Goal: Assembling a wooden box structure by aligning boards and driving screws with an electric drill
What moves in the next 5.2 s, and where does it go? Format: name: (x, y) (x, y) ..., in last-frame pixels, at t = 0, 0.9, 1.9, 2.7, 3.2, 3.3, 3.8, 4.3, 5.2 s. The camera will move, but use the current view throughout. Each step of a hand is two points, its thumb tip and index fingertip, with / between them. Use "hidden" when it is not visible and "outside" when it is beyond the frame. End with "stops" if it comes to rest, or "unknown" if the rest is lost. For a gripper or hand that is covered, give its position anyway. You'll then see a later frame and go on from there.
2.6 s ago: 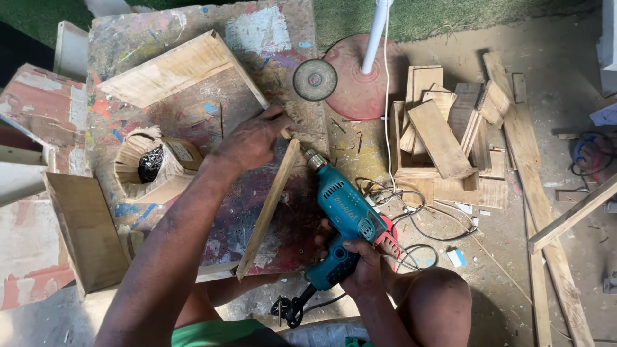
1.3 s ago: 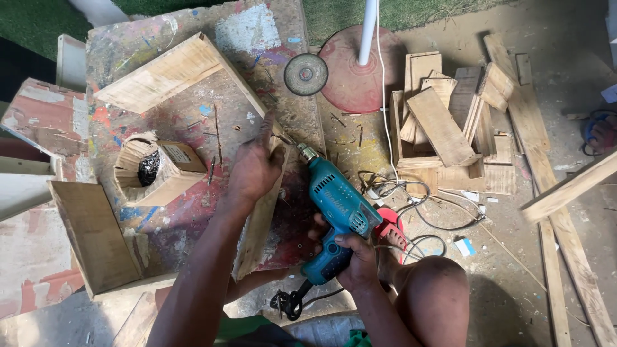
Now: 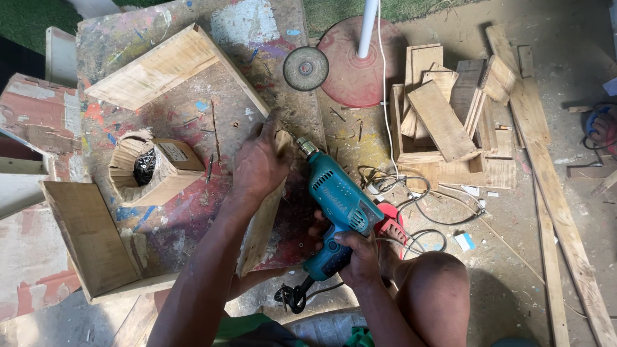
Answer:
teal electric drill: (340, 204) (342, 206) (367, 255) (373, 275) (360, 271) (357, 272) (350, 276) (349, 280) (350, 285)
single wooden board: (264, 207) (264, 216) (268, 198) (252, 192) (252, 180) (256, 182) (251, 186) (266, 186) (262, 200)
L-shaped joined wooden boards: (96, 260) (96, 260) (92, 288) (98, 285) (109, 281) (113, 277) (109, 281) stops
left hand: (289, 149)/(277, 107) (287, 151)/(270, 105) (252, 258)/(239, 266) (256, 251)/(244, 254) (251, 239)/(243, 253) (252, 240)/(244, 249) (253, 237)/(242, 248) (252, 246)/(250, 246) (254, 233)/(256, 246)
right hand: (335, 240)/(330, 208) (332, 242)/(329, 210) (369, 297)/(354, 262) (394, 314)/(369, 274) (382, 309)/(355, 266) (378, 308)/(350, 275) (375, 313)/(349, 276) (375, 317)/(348, 276) (373, 323)/(345, 280)

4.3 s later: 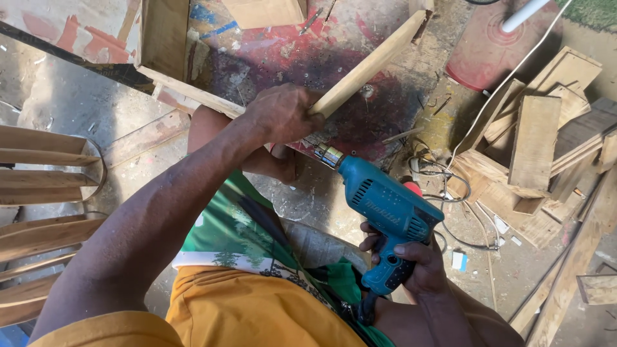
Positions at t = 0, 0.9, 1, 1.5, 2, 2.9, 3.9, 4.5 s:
single wooden board: (366, 67) (360, 74) (359, 75) (367, 72) (371, 73) (368, 77) (378, 74) (374, 68)
left hand: (316, 117)/(310, 117) (342, 95)/(316, 121) (342, 92)/(307, 120) (340, 95)/(314, 121) (328, 115)/(310, 123) (322, 119)/(314, 120) (325, 117)/(311, 126) (347, 103)/(324, 112)
right hand: (396, 250)/(384, 205) (395, 253)/(380, 205) (396, 254)/(387, 199) (396, 252)/(373, 214) (396, 252)/(371, 216) (397, 251)/(378, 214) (403, 242)/(375, 222) (404, 235)/(379, 209)

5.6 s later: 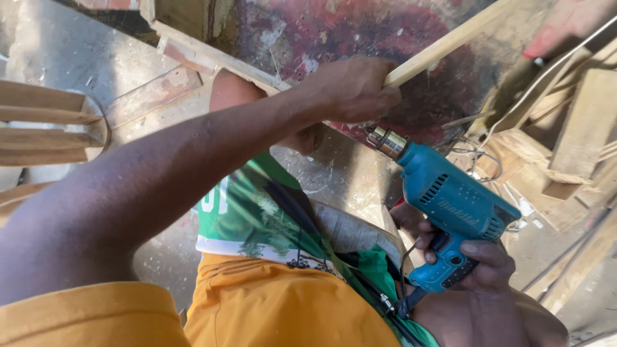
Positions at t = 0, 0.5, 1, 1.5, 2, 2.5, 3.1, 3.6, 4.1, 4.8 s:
teal electric drill: (453, 202) (487, 212) (466, 196) (453, 188) (442, 184) (465, 212) (414, 217) (410, 218) (391, 233) (375, 230)
single wooden board: (448, 43) (409, 47) (418, 47) (433, 44) outside outside outside outside outside outside
L-shaped joined wooden boards: (178, 17) (178, 17) (168, 9) (181, 21) (182, 30) (217, 36) (211, 27) stops
left hand: (402, 90)/(395, 82) (374, 34)/outside (305, 113)/(367, 109) (331, 136)/(362, 123) (378, 90)/(383, 75) (428, 78)/(446, 47) (471, 1)/outside (469, 7)/outside (469, 9)/outside (468, 28)/outside
right hand: (467, 247)/(429, 214) (481, 257)/(467, 213) (457, 233)/(446, 195) (441, 228)/(431, 190) (429, 222)/(424, 182) (436, 251)/(430, 203) (392, 249)/(391, 209) (385, 251)/(387, 211) (370, 269)/(369, 225) (337, 267)/(349, 215)

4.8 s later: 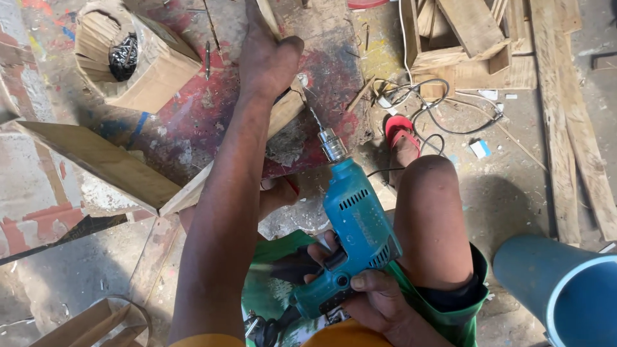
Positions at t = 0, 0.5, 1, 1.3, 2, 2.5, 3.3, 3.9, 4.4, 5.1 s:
teal electric drill: (359, 227) (349, 224) (335, 224) (329, 223) (322, 221) (318, 219) (314, 221) stops
single wooden board: (271, 21) (273, 25) (277, 24) (278, 25) (284, 29) (284, 32) (282, 31) (284, 36) hidden hidden
left hand: (295, 44)/outside (295, 44)/(286, 42) (298, 41)/(290, 17) (298, 40)/(289, 40) (300, 41)/(294, 43) (298, 43)/(296, 42) (297, 41)/(297, 25) (298, 31)/(292, 37) (297, 32)/(291, 39) (299, 36)/(302, 30)
right hand: (351, 280)/(334, 231) (338, 278)/(325, 232) (319, 278)/(310, 234) (310, 274)/(303, 228) (297, 267)/(294, 226) (288, 264)/(291, 224) (284, 264)/(289, 227) (280, 260)/(283, 226) (279, 259)/(281, 224) (284, 263)/(287, 220)

